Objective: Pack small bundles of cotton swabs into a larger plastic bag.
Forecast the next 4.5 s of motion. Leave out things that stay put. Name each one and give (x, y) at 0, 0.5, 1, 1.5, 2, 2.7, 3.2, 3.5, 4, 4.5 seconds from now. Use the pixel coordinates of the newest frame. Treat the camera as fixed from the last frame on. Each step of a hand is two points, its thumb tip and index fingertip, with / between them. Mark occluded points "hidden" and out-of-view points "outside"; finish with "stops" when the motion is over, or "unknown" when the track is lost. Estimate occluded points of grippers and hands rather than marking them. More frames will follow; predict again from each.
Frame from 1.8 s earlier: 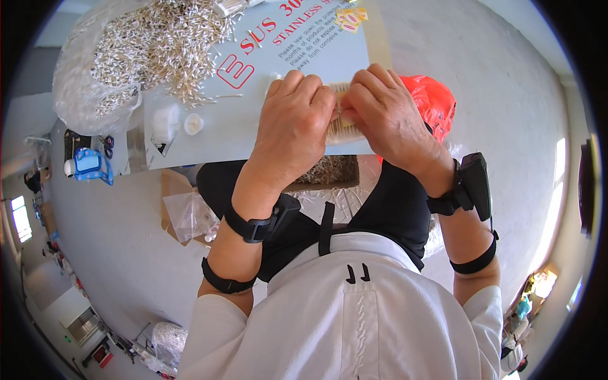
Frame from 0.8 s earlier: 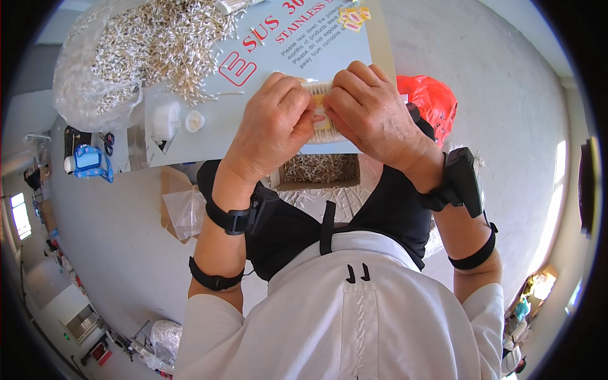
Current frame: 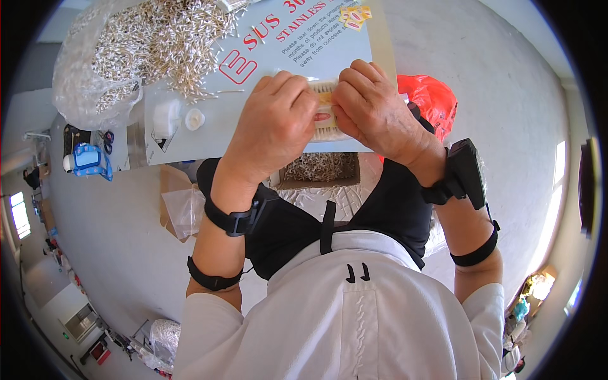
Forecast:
clear plastic bag filled with cotton swab packs: (326, 110) (331, 108) (349, 109) (348, 110) (348, 107) (342, 108) (336, 108) (334, 108) (331, 108) (338, 110)
left hand: (304, 111)/(306, 106) (311, 113)/(307, 103) (335, 105)/(335, 104) (336, 107)/(336, 104) (329, 103)/(329, 100) (328, 106)/(327, 101) (306, 106)/(303, 103) (268, 111)/(268, 111) (292, 115)/(282, 96) (325, 107)/(324, 106)
right hand: (341, 109)/(346, 103) (355, 107)/(359, 101) (364, 111)/(366, 104) (372, 110)/(379, 103) (432, 104)/(433, 94) (353, 108)/(351, 98) (355, 104)/(357, 99) (352, 102)/(356, 98) (349, 103)/(354, 97) (351, 110)/(351, 102)

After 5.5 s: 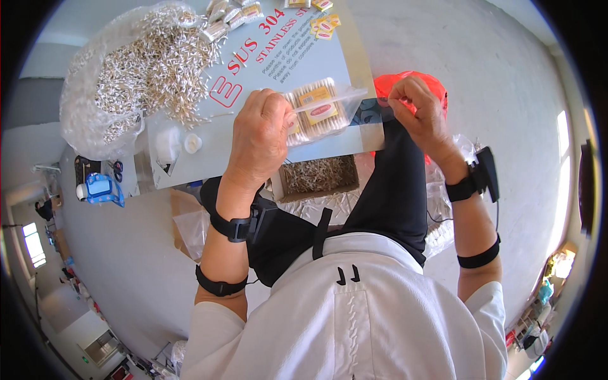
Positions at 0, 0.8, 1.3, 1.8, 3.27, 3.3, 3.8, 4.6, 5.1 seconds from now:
clear plastic bag filled with cotton swab packs: (312, 112) (327, 124) (329, 127) (325, 137) (324, 122) (323, 123) (327, 126) (327, 125) (322, 125)
small cotton swab packet with yellow label: (267, 98) (267, 98) (267, 98) (280, 98) (270, 77) stops
left hand: (291, 114)/(285, 114) (299, 125)/(272, 96) (326, 140)/(309, 103) (276, 113)/(283, 87) (303, 137)/(278, 119) (304, 137)/(278, 119) (288, 113)/(273, 107) (291, 111)/(278, 103) (298, 126)/(264, 107)
right hand: (390, 104)/(394, 99) (355, 116)/(371, 83) (341, 128)/(348, 93) (344, 141)/(355, 102) (319, 127)/(328, 90) (320, 127)/(328, 91) (360, 113)/(372, 94) (348, 115)/(371, 93) (340, 111)/(354, 81)

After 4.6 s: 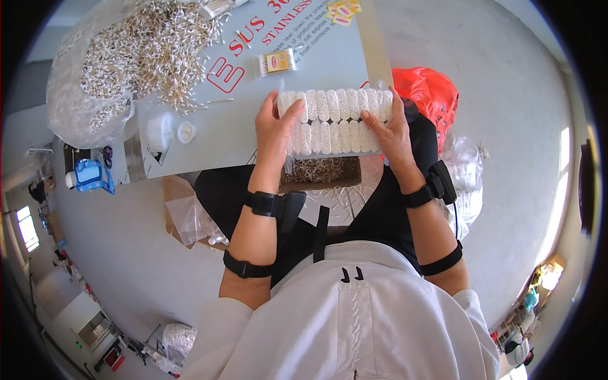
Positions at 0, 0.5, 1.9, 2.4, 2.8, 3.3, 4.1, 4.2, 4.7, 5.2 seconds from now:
clear plastic bag filled with cotton swab packs: (335, 121) (331, 122) (333, 121) (339, 120) (334, 120) (335, 112) (350, 132) (358, 131) (366, 129) (363, 133)
left hand: (297, 103)/(282, 91) (305, 121)/(266, 96) (281, 111)/(265, 93) (342, 140)/(331, 95) (260, 122)/(267, 118) (274, 95)/(277, 98) (340, 126)/(343, 125) (345, 127)/(350, 125) (347, 125)/(347, 123) (340, 125)/(338, 125)
right hand: (360, 112)/(386, 89) (352, 108)/(372, 76) (387, 109)/(400, 87) (348, 132)/(352, 95) (393, 125)/(400, 111) (378, 134)/(373, 115) (380, 123)/(379, 105) (383, 119)/(386, 109) (371, 117)/(378, 110) (372, 120)/(379, 113)

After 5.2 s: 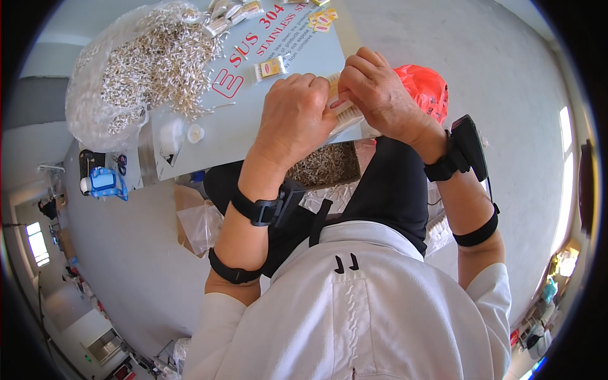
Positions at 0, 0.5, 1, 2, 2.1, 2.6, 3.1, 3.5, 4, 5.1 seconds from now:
clear plastic bag filled with cotton swab packs: (338, 106) (321, 113) (322, 107) (325, 116) (324, 116) (325, 116) (325, 117) (325, 117) (320, 100) hidden
left hand: (319, 102)/(316, 101) (263, 138)/(260, 136) (272, 125)/(264, 124) (317, 151)/(309, 126) (333, 141)/(321, 108) (336, 138)/(322, 103) (331, 108)/(309, 77) (323, 107)/(300, 77) (279, 84)/(289, 86) unknown
right hand: (345, 96)/(349, 88) (347, 95)/(353, 88) (373, 79)/(372, 77) (371, 157)/(369, 151) (367, 144)/(365, 133) (332, 142)/(341, 105) (328, 109)/(331, 76) (335, 103)/(340, 73) (344, 80)/(344, 72) (363, 110)/(365, 99)

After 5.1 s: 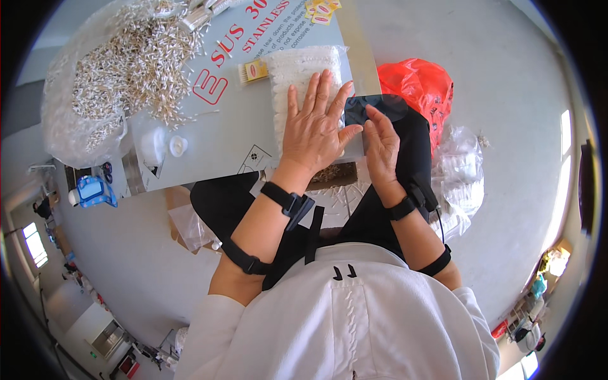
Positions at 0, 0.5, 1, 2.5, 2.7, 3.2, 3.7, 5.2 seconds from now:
clear plastic bag filled with cotton swab packs: hidden (303, 101) (298, 103) (298, 118) (298, 119) (300, 117) (302, 116) (296, 130)
right hand: (364, 121)/(365, 107) (363, 134)/(359, 123) (350, 163)/(349, 147) (329, 130)/(338, 104) (319, 124)/(319, 92) (309, 119)/(307, 84) (311, 103)/(316, 68) (339, 131)/(346, 129)

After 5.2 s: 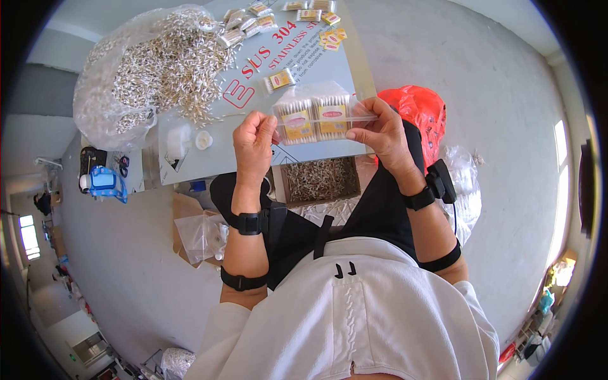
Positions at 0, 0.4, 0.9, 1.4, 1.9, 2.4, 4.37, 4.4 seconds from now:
clear plastic bag filled with cotton swab packs: (315, 116) (318, 123) (319, 143) (318, 141) (327, 139) (333, 137) (328, 123) (331, 123)
left hand: (274, 115)/(272, 129) (288, 146)/(277, 154) (289, 192)/(289, 189) (286, 180)/(289, 175) (275, 174)/(276, 173) (287, 131)/(284, 130) (305, 100)/(289, 82) (317, 97)/(301, 77)
right hand: (349, 115)/(354, 117) (369, 112)/(354, 129) (342, 165)/(331, 125) (350, 183)/(337, 118) (349, 182)/(345, 122) (364, 127)/(347, 124) (348, 104)/(355, 81) (346, 102)/(351, 79)

